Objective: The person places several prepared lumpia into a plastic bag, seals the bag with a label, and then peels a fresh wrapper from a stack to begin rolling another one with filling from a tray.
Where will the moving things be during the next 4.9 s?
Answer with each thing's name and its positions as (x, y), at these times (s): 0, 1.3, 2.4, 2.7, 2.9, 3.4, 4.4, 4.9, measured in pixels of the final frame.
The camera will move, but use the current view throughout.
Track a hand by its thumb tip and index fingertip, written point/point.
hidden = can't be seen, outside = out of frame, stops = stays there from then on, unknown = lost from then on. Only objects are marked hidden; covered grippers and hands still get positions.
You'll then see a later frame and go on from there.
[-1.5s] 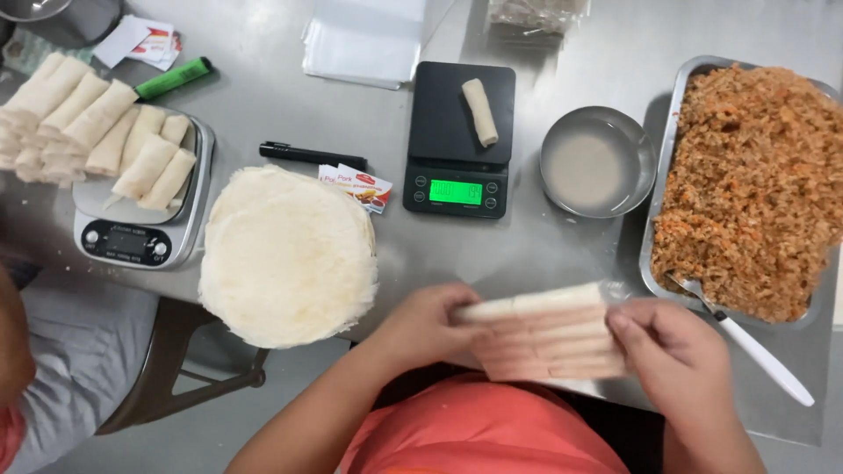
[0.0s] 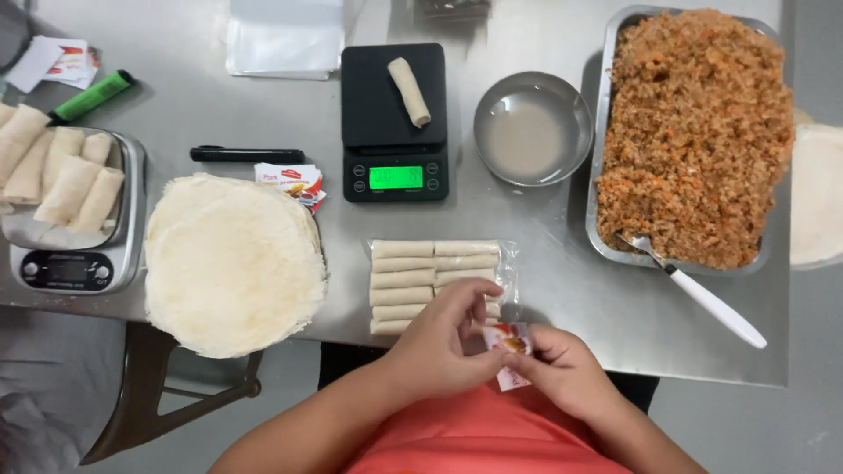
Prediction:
clear plastic bag of lumpia: (435, 284) (456, 276) (456, 277) (526, 330) (549, 332) outside hidden hidden
red and white product label: (508, 353) (529, 320) (489, 273) (554, 346) (574, 347) outside hidden hidden
thin lumpia wrapper: (234, 265) (234, 265) (234, 265) (234, 265) (234, 265) (234, 265) (244, 253) (537, 318)
left hand: (503, 348)/(497, 314) (475, 305)/(476, 246) (493, 339)/(498, 262) (537, 379)/(556, 325) (510, 311)/(520, 296) (444, 317)/(441, 315) (257, 290)/(252, 270) (477, 291)/(450, 267)
right hand: (510, 356)/(510, 358) (535, 323)/(547, 332) (559, 271)/(515, 287) (591, 369)/(575, 374) (611, 371)/(598, 381) outside (557, 315)/(555, 300) (612, 352)/(611, 324)

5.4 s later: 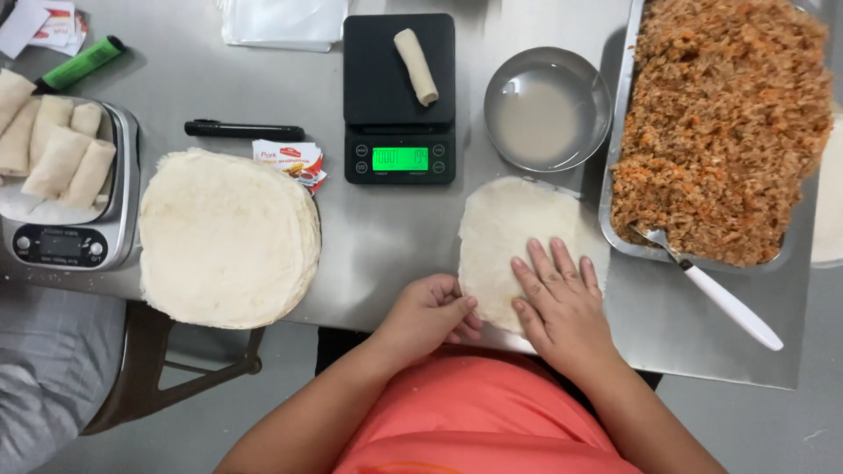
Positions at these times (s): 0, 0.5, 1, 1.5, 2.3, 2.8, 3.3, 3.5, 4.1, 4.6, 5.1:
thin lumpia wrapper: (531, 254) (530, 251) (526, 257) (526, 257) (503, 275) (495, 285) (489, 297) (489, 297) (402, 272) (386, 304) (526, 241)
round pale lumpia wrapper: hidden hidden hidden hidden hidden (499, 236) (499, 247) (503, 237) (639, 288) (253, 216) (253, 216)
white-handled fork: (709, 286) (709, 286) (709, 286) (709, 286) (709, 286) (709, 286) (709, 286) (709, 286) (709, 286) (709, 286) (723, 267)
left hand: (473, 301)/(477, 305) (480, 302)/(487, 307) (485, 301)/(486, 306) (484, 311)/(474, 313) (462, 298)/(447, 298) (458, 280)/(448, 279) (457, 274)/(454, 281) (445, 254)/(453, 257) (327, 247)/(330, 282) (368, 309)/(369, 323) (549, 258)/(555, 209)
right hand: (516, 304)/(511, 262) (488, 313)/(489, 306) (499, 297)/(491, 297) (495, 302)/(487, 308) (496, 282)/(489, 260) (504, 271)/(503, 265) (500, 241)/(513, 254) (494, 267)/(520, 275) (741, 243)/(722, 217) (340, 293)/(346, 280) (656, 279)/(674, 264)

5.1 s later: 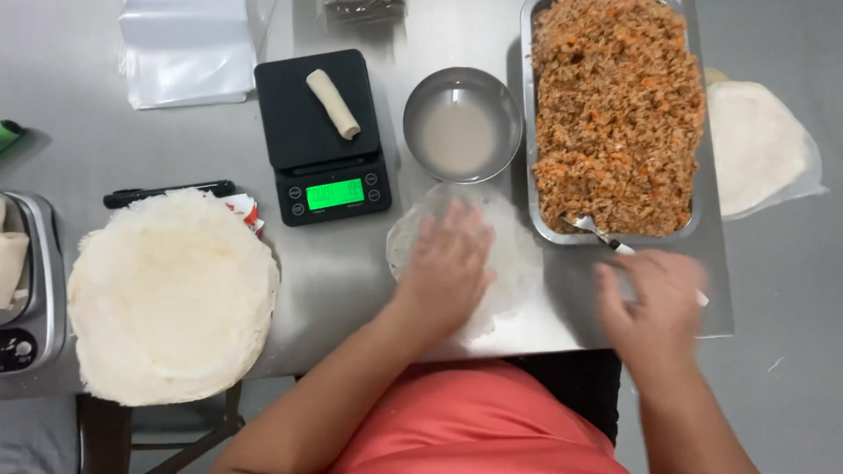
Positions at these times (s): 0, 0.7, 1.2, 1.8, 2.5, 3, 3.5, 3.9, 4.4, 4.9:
thin lumpia wrapper: (464, 258) (466, 254) (466, 254) (466, 254) (468, 253) (464, 232) (452, 235) (460, 246) (467, 250) (461, 267)
white-handled fork: (632, 255) (654, 261) (544, 294) (625, 255) (625, 255) (636, 251) stops
left hand: (488, 270)/(483, 223) (500, 299)/(508, 244) (469, 368)/(493, 349) (466, 364)/(484, 354) (458, 323)/(446, 334) (490, 287)/(496, 266) (481, 291)/(483, 277) (437, 289)/(429, 288) (442, 296)/(442, 291) (413, 303)/(406, 317)
right hand: (587, 272)/(600, 255) (660, 270)/(665, 268) (553, 308)/(554, 300) (636, 267)/(641, 264) (571, 285)/(578, 271) (521, 262)/(510, 244) (504, 266)/(486, 242) (501, 289)/(505, 290) (502, 296)/(499, 286) (452, 325)/(438, 298)

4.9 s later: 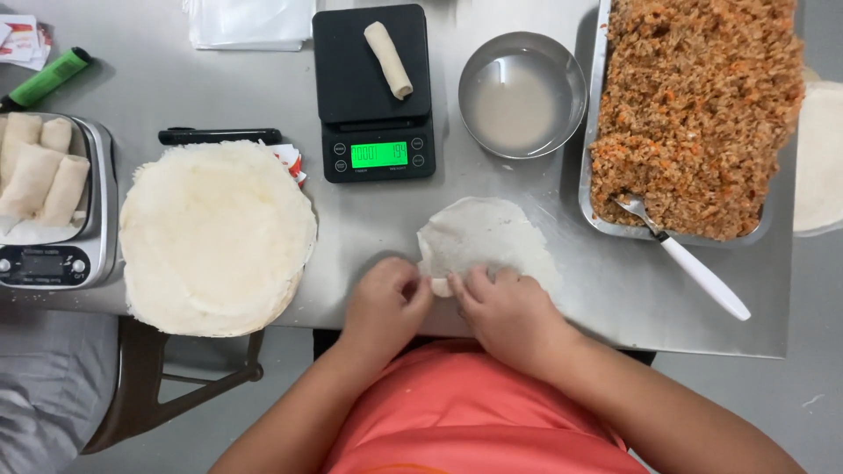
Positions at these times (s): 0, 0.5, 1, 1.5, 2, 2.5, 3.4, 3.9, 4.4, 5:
thin lumpia wrapper: (485, 250) (492, 249) (477, 251) (477, 248) (478, 248) (483, 247) (488, 226) (490, 215) (503, 213) (417, 185)
left hand: (430, 281)/(422, 294) (457, 301)/(478, 295) (469, 313)/(478, 296) (473, 306)/(480, 290) (478, 306)/(481, 289) (475, 300)/(480, 283) (482, 253)/(481, 248) (479, 246)/(486, 231) (481, 214)/(477, 203) (407, 209)/(397, 212)
right hand: (467, 309)/(457, 279) (517, 309)/(508, 292) (480, 302)/(478, 224) (475, 312)/(472, 224) (480, 312)/(458, 217) (490, 296)/(489, 201) (496, 250)/(497, 238) (499, 245)/(493, 226) (519, 219)/(519, 199) (505, 288)/(511, 252)

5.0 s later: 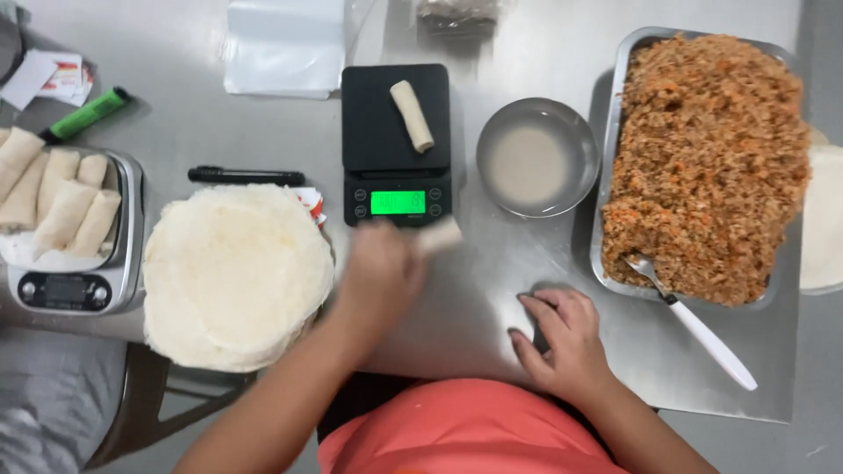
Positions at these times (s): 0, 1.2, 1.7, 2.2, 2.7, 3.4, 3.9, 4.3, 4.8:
thin lumpia wrapper: (435, 238) (371, 111) stops
round pale lumpia wrapper: (238, 273) (232, 279) (507, 326) (516, 304) (506, 324) (502, 282) (500, 282) (500, 288) (506, 285)
left hand: (421, 253)/(411, 255) (288, 297)/(282, 298) (436, 321)/(413, 301) (468, 268)/(460, 265) (467, 286)/(459, 269) (430, 289)/(435, 282) (447, 322)/(451, 324) (466, 342)/(461, 331) (462, 347)/(464, 339)
right hand: (514, 336)/(521, 300) (519, 330)/(524, 306) (557, 436)/(551, 342) (512, 344)/(512, 294) (519, 329)/(544, 282) (497, 340)/(512, 295) (466, 334)/(464, 332) (474, 330)/(462, 331) (466, 332)/(465, 328)

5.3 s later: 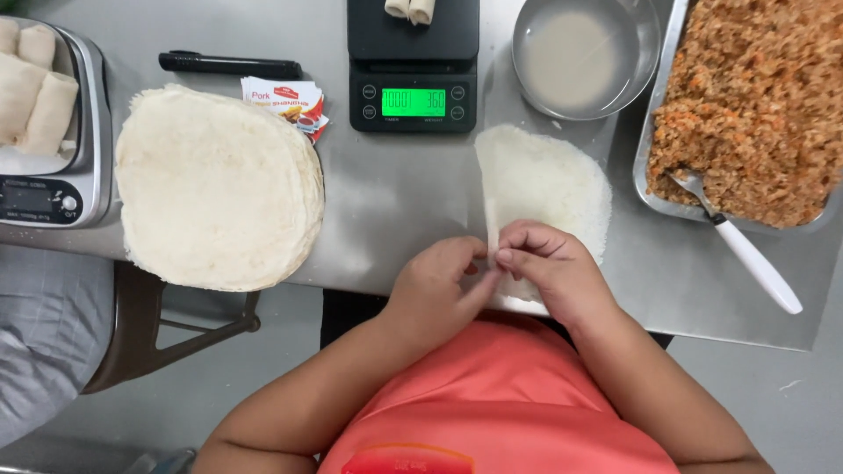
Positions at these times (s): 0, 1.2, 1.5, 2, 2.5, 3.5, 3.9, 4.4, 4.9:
round pale lumpia wrapper: (544, 208) (501, 206) (501, 211) (518, 224) (522, 226) (519, 250) (511, 259) (513, 249) (505, 249)
left hand: (497, 272)/(487, 253) (453, 271)/(452, 275) (471, 271)/(467, 282) (466, 284)/(461, 289) (466, 280)/(456, 292) (469, 257)/(459, 250) (461, 286)/(444, 295) (478, 268)/(464, 249) (482, 255)/(463, 261)
right hand: (499, 255)/(493, 250) (497, 278)/(499, 239) (474, 289)/(476, 275) (497, 271)/(489, 269) (504, 244)/(495, 231) (495, 250)/(483, 258) (502, 243)/(490, 242) (487, 273)/(478, 251) (512, 268)/(515, 259)

